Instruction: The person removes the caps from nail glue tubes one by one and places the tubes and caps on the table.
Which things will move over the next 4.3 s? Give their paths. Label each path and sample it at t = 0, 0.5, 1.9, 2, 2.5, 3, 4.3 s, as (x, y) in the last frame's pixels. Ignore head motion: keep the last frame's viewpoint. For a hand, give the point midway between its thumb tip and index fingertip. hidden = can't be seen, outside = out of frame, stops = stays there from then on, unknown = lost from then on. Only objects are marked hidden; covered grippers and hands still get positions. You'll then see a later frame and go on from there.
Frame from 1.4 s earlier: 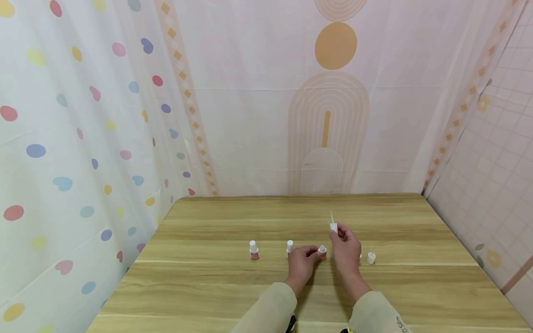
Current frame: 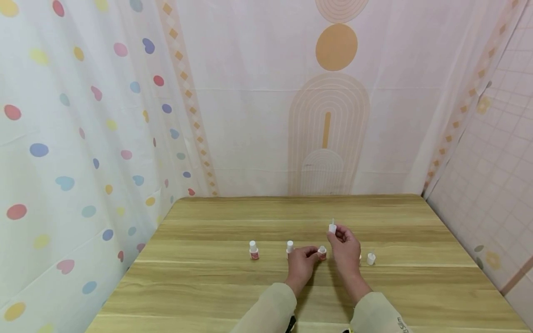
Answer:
white glue cap with brush: (332, 228) (331, 229) (330, 234) (330, 234) (332, 235) (330, 239) (329, 254)
right hand: (317, 228) (316, 228) (314, 234) (314, 234) (315, 234) (314, 239) (313, 255)

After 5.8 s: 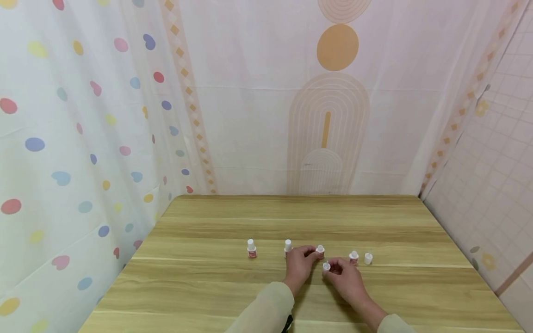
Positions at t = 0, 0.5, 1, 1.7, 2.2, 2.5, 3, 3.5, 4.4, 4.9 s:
left hand: (308, 251) (308, 251) (309, 251) (310, 251) (309, 252) (307, 252) (291, 241) (269, 227) (271, 238) (273, 239)
right hand: (312, 269) (311, 271) (311, 271) (311, 272) (311, 269) (314, 264) (310, 238) (288, 238) (280, 247) (278, 247)

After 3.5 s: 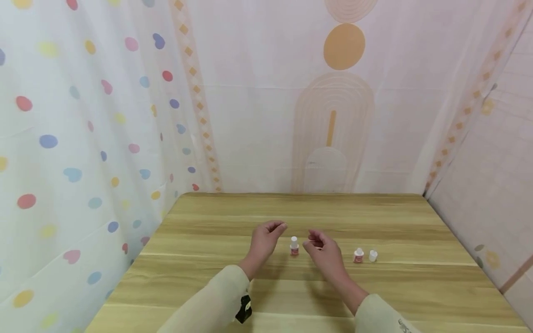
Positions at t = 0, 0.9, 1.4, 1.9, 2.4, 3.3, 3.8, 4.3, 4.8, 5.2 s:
left hand: (275, 224) (277, 235) (278, 235) (282, 237) stops
right hand: (293, 235) (285, 243) stops

